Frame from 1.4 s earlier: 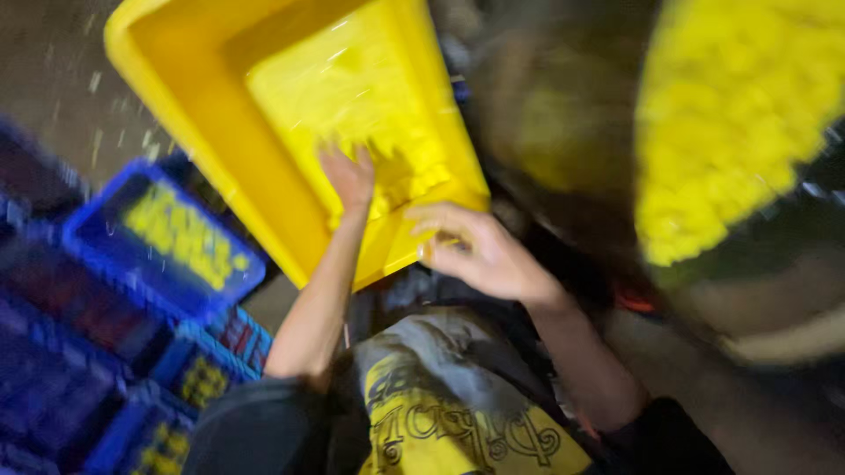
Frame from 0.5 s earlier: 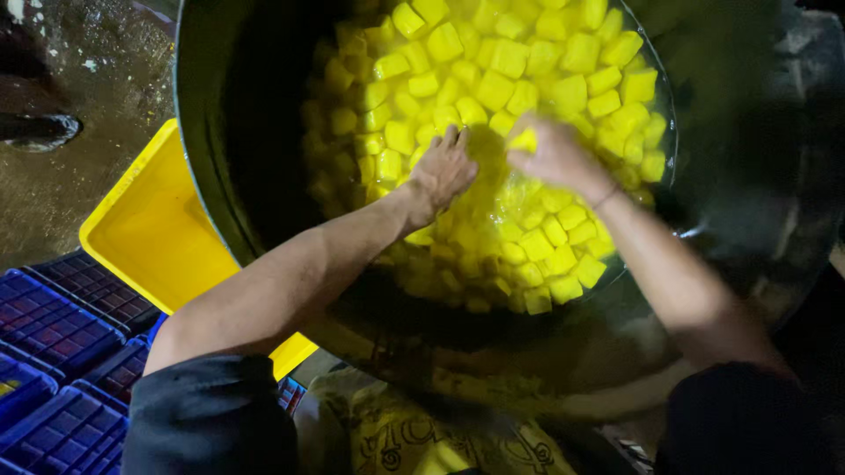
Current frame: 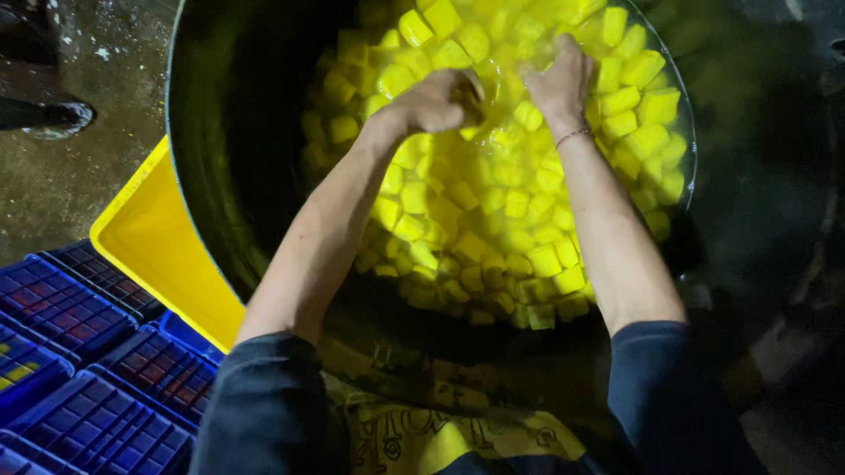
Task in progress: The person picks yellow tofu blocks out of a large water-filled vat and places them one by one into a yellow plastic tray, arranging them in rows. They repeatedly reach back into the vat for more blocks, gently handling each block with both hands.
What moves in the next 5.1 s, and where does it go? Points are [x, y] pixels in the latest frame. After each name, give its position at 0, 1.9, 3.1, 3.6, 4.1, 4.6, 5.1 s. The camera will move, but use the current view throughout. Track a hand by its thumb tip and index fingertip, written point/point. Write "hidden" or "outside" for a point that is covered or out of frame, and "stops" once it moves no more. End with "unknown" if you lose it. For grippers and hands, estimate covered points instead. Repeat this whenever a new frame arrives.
bunch of yellow tofu blocks: [469, 116] hidden [308, 275] hidden hidden hidden hidden
right hand: [514, 56]/[542, 34] [381, 173]/[381, 139] [317, 270]/[338, 241] [408, 335]/[410, 319] [509, 186]/[520, 171] [498, 72]/[524, 64] [548, 93]/[548, 80]

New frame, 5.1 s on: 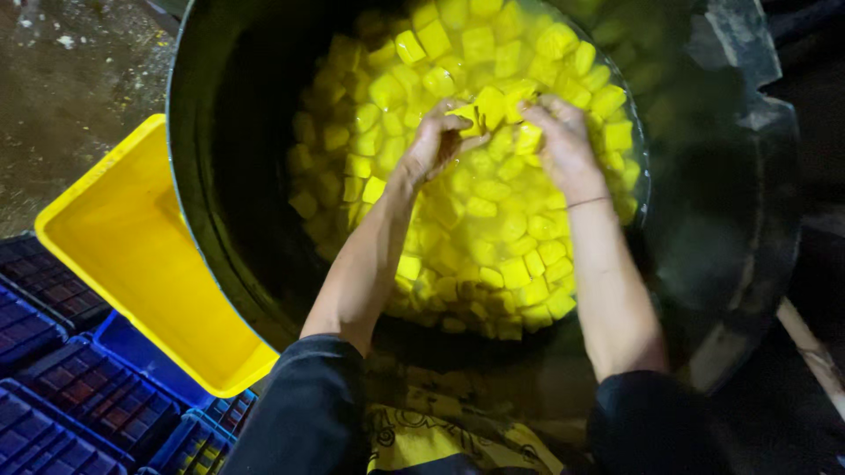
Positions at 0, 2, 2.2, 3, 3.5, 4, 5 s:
bunch of yellow tofu blocks: [475, 115] [235, 96] [249, 174] [285, 307] [281, 296] stops
left hand: [470, 116]/[478, 94] [140, 98]/[171, 78] [200, 189]/[199, 145] [242, 322]/[264, 305] [280, 278]/[272, 275] [473, 212]/[478, 202] [419, 132]/[426, 103]
right hand: [518, 110]/[517, 99] [369, 192]/[372, 170] [284, 311]/[280, 261] [245, 307]/[263, 282] [237, 322]/[239, 300] [491, 229]/[494, 211] [433, 98]/[438, 79]

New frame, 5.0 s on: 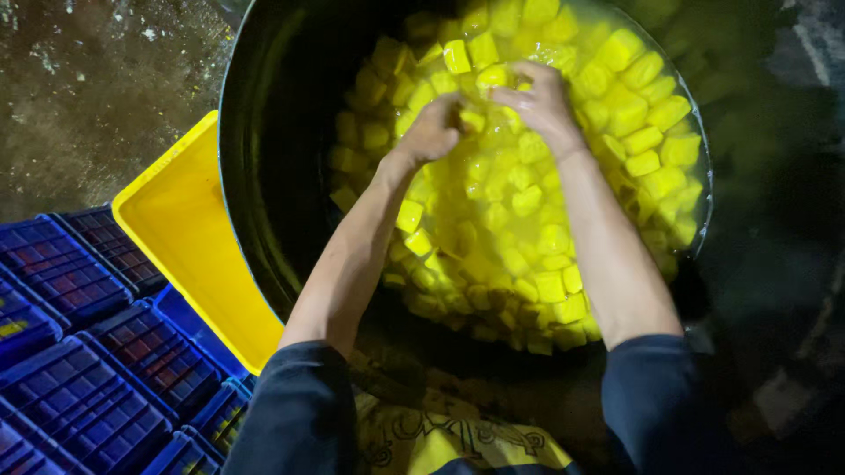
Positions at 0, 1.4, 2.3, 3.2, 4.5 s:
bunch of yellow tofu blocks: [470, 119] [277, 147] [307, 253] hidden hidden
left hand: [469, 127]/[478, 96] [231, 94]/[262, 87] [274, 248]/[312, 233] [392, 169]/[373, 149] [531, 137]/[534, 106]
right hand: [486, 90]/[494, 70] [495, 223]/[493, 190] [295, 247]/[312, 220] [510, 296]/[531, 272] [559, 116]/[566, 96]

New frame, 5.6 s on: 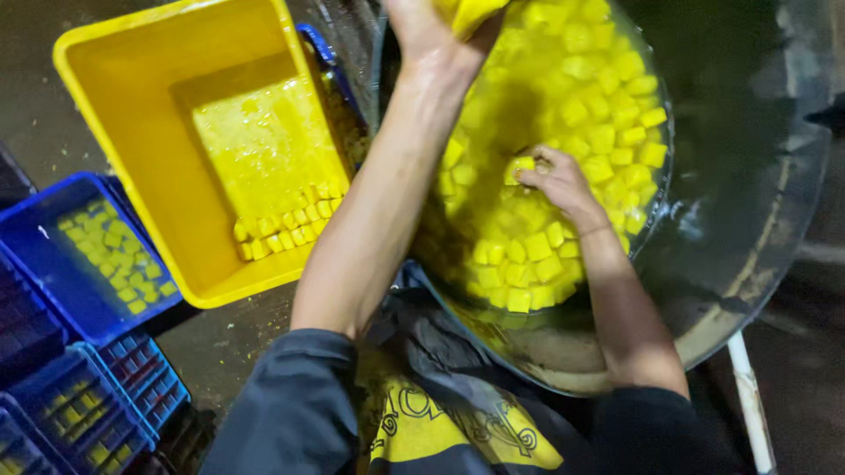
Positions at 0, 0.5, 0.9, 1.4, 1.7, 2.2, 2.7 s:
bunch of yellow tofu blocks: hidden [273, 163] [230, 201] [250, 211] [235, 193] stops
right hand: [514, 172]/[516, 160] [307, 223]/[294, 133] [223, 196]/[244, 181] [236, 202]/[251, 189] [256, 239]/[257, 206] [528, 218]/[539, 196] [556, 140]/[562, 143]

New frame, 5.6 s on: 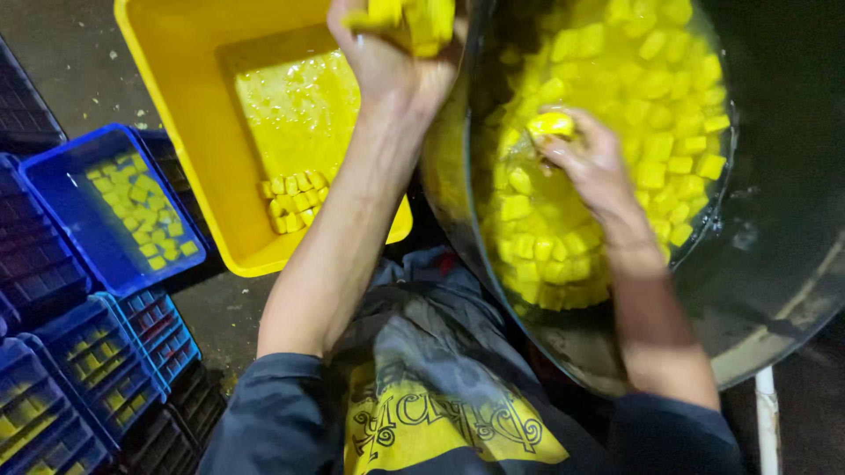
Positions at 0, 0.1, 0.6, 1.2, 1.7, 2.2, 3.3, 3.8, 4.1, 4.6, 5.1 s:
bunch of yellow tofu blocks: hidden [404, 47] [357, 174] [355, 165] hidden hidden hidden hidden [349, 160] stops
bunch of yellow tofu blocks: hidden hidden hidden hidden hidden hidden [589, 125] [602, 70] [528, 94] [380, 144] [277, 167]
yellow tofu block: [551, 125] [535, 132] hidden hidden hidden hidden hidden hidden hidden hidden hidden
right hand: [536, 146]/[537, 115] [518, 158]/[523, 118] [312, 186]/[315, 138] [321, 143]/[337, 121] [464, 257]/[470, 209] [533, 203]/[540, 192] [601, 131]/[607, 120] [597, 138]/[598, 131] [546, 173]/[550, 157] [366, 187]/[389, 128] [250, 149]/[270, 138]

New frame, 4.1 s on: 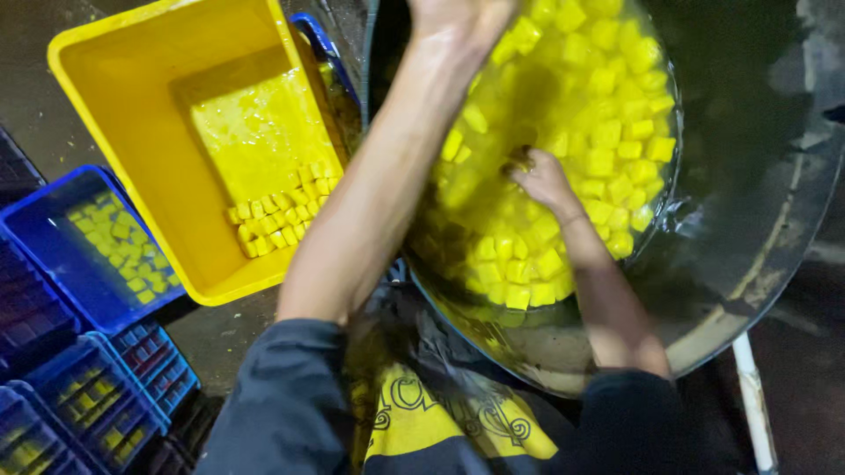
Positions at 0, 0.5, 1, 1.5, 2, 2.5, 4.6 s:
bunch of yellow tofu blocks: [466, 92] [318, 159] [239, 191] [249, 188] stops
right hand: [504, 167]/[506, 151] [300, 203]/[314, 143] [207, 177]/[228, 163] [241, 170]/[255, 158] [527, 230]/[540, 208] [519, 231]/[516, 220] [476, 109]/[468, 103]

